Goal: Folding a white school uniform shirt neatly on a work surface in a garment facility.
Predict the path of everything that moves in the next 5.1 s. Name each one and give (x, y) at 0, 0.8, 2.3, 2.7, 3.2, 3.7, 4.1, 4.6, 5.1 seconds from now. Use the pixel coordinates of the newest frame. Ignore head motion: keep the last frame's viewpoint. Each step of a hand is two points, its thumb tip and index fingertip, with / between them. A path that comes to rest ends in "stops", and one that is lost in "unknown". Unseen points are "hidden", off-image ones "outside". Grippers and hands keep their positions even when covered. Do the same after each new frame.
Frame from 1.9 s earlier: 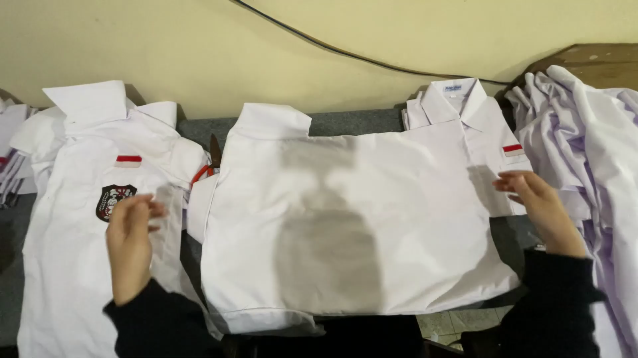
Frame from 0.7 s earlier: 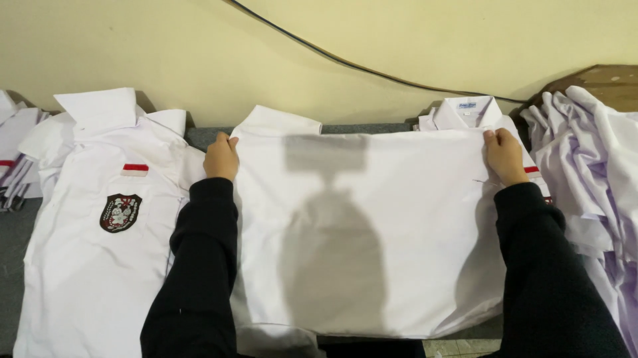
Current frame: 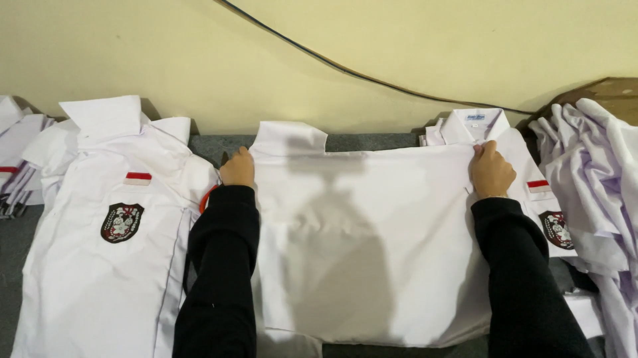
left hand: (245, 155)/(243, 157) (319, 182)/(317, 162) (357, 182)/(351, 159) (320, 176)/(318, 159) (251, 150)/(244, 159) (277, 157)/(274, 157) (284, 168)/(267, 153) (285, 169)/(270, 154) (349, 237)/(332, 207)
right hand: (478, 144)/(487, 153) (371, 184)/(374, 163) (372, 170)/(373, 158) (372, 169)/(382, 155) (371, 169)/(382, 154) (371, 169)/(382, 153) (375, 169)/(392, 153) (438, 164)/(457, 147) (377, 280)/(379, 242)

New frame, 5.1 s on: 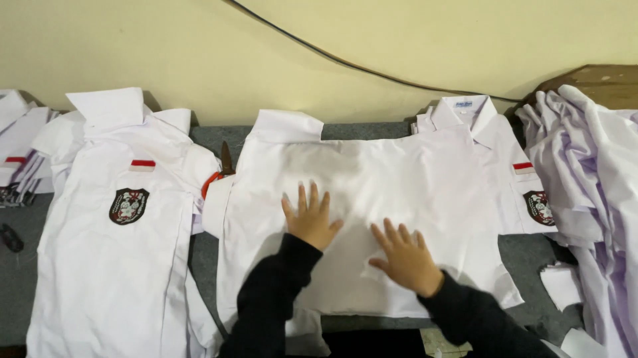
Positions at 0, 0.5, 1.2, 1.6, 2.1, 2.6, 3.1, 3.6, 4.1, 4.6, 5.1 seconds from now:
white school uniform shirt: (359, 227) (357, 227) (358, 228) (358, 228) (358, 227) (355, 227) (359, 226) (359, 228) (356, 230) (356, 231) (358, 240)
left hand: (343, 221)/(326, 193) (245, 293)/(222, 269) (218, 298)/(211, 307) (225, 291)/(210, 294) (221, 286)/(214, 298) (212, 295)/(213, 302) (219, 295)/(216, 317) (201, 300)/(202, 285) (206, 308)/(215, 284) (208, 310)/(227, 296) (216, 325)/(226, 320)
right hand: (371, 262)/(372, 226) (479, 302)/(496, 273) (503, 297)/(516, 311) (440, 279)/(462, 262) (430, 281)/(451, 255) (507, 297)/(523, 291) (512, 304)/(518, 317) (540, 305)/(529, 291) (535, 310)/(514, 289) (519, 310)/(502, 297) (523, 304)/(513, 301)

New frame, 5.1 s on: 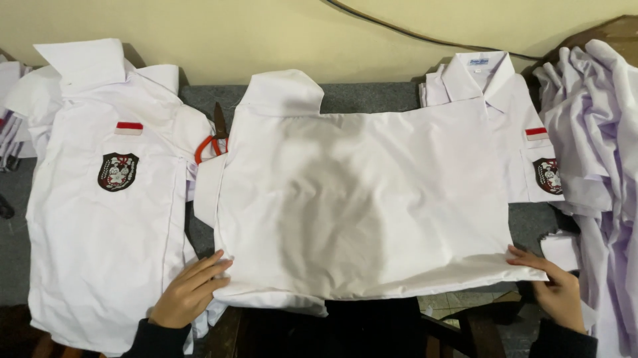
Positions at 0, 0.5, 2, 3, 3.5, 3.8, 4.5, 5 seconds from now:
white school uniform shirt: (361, 204) (361, 188) (361, 193) (364, 192) (362, 193) (361, 193) (364, 194) (367, 190)
left hand: (219, 286)/(228, 281) (214, 241)/(216, 237) (225, 230)/(220, 239) (340, 261)/(341, 233) (340, 261)/(340, 233) (330, 264)/(331, 232) (250, 259)/(256, 250) (252, 198)/(238, 195)
right hand: (524, 267)/(514, 264) (514, 227)/(518, 235) (502, 225)/(510, 234) (346, 262)/(353, 227) (451, 237)/(466, 211) (464, 235)/(482, 211) (334, 255)/(316, 254) (324, 192)/(328, 186)

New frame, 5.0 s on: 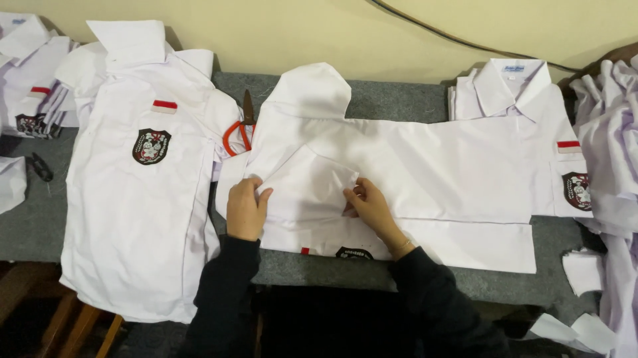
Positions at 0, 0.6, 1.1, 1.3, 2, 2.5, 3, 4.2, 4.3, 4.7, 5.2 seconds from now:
white school uniform shirt: (387, 192) (387, 191) (382, 195) (382, 196) (383, 194) (382, 193) (378, 195) (383, 211) stops
left hand: (272, 189)/(259, 185) (273, 189)/(261, 185) (278, 238)/(266, 227) (246, 232)/(239, 220) (229, 227)/(227, 237) (307, 242)/(297, 216) (305, 245)/(295, 216) (231, 236)/(225, 252) (233, 240)/(225, 244) (235, 153)/(233, 150) (265, 139)/(253, 141)
right hand: (343, 190)/(347, 184) (348, 198)/(363, 176) (325, 253)/(327, 235) (326, 253)/(325, 233) (326, 253)/(325, 233) (321, 263)/(323, 230) (468, 247)/(487, 221) (533, 270)/(540, 282) (525, 270)/(543, 278) (536, 172)/(545, 168) (516, 150)/(521, 161)

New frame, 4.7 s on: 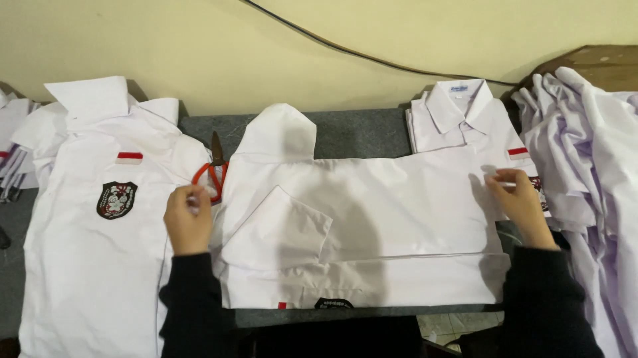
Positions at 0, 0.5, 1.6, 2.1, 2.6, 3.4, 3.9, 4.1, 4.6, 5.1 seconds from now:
red-handled scissors: (215, 166) (215, 166) (217, 164) (223, 162) (217, 152) (213, 159) stops
left hand: (202, 194)/(200, 191) (235, 174)/(224, 178) (216, 178)/(202, 169) (221, 163)/(201, 163) (228, 149)/(219, 159) (254, 186)/(245, 189) (261, 220)/(253, 206) (260, 220)/(256, 216) (232, 235)/(230, 232) (239, 249)/(226, 259)
right hand: (490, 179)/(498, 174) (471, 160)/(478, 169) (470, 161)/(476, 175) (471, 162)/(476, 175) (470, 162)/(475, 174) (467, 165)/(477, 162) (322, 221)/(338, 209) (318, 224)/(326, 214) (316, 274)/(309, 274) (303, 291)/(303, 289)

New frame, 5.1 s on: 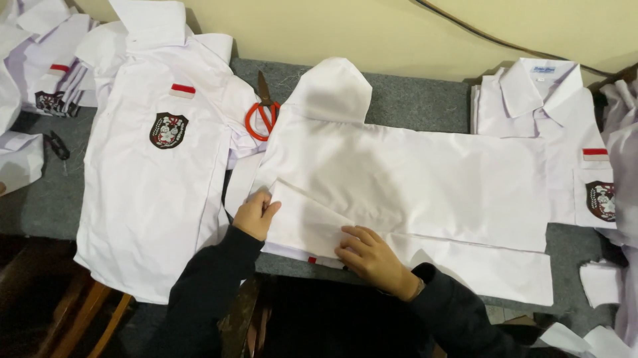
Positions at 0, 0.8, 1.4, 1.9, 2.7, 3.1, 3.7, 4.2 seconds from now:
white school uniform shirt: (401, 207) (394, 204) (398, 204) (398, 203) (397, 206) (396, 205) (388, 204) (388, 204)
left hand: (277, 203)/(264, 210) (307, 230)/(309, 205) (304, 230)/(294, 192) (252, 231)/(237, 229) (300, 222)/(305, 214) (306, 224)/(308, 197) stops
right hand: (339, 255)/(339, 253) (316, 251)/(318, 223) (319, 261)/(332, 226) (318, 260)/(333, 226) (313, 248)/(323, 218) (312, 256)/(323, 221) (478, 264)/(494, 238) (539, 268)/(571, 252)

